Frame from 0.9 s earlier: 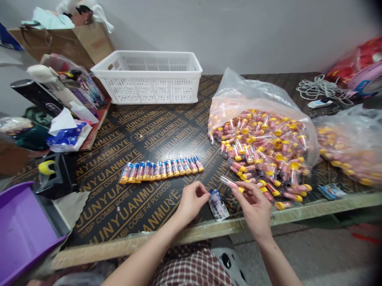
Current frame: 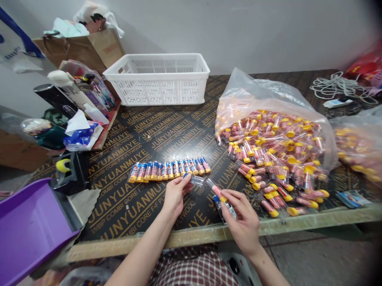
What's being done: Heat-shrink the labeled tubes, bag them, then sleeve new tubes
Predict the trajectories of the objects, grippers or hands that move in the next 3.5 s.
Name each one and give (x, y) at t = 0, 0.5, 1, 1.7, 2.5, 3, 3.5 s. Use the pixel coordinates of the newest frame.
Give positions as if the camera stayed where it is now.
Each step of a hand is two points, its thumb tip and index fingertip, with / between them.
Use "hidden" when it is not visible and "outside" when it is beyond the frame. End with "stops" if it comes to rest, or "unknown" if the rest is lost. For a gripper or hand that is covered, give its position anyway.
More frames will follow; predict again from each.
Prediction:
pink tube with yellow cap: (216, 191) (207, 195) (209, 201) (216, 207) (163, 168) hidden hidden
blue and clear shrink sleeve: (195, 180) (193, 182) (206, 190) (214, 202) (162, 165) hidden hidden
pink tube with yellow cap: hidden hidden hidden hidden (242, 171) (242, 175) (244, 184)
left hand: (192, 175)/(191, 180) (196, 178)/(194, 180) (210, 192)/(208, 193) (221, 204)/(217, 204) (164, 166)/(159, 158) (213, 194)/(210, 192) (219, 200)/(218, 198)
right hand: (225, 205)/(221, 193) (219, 210)/(212, 199) (218, 211)/(220, 189) (219, 220)/(223, 186) (240, 172)/(242, 164) (248, 173)/(242, 165) (249, 189)/(247, 184)

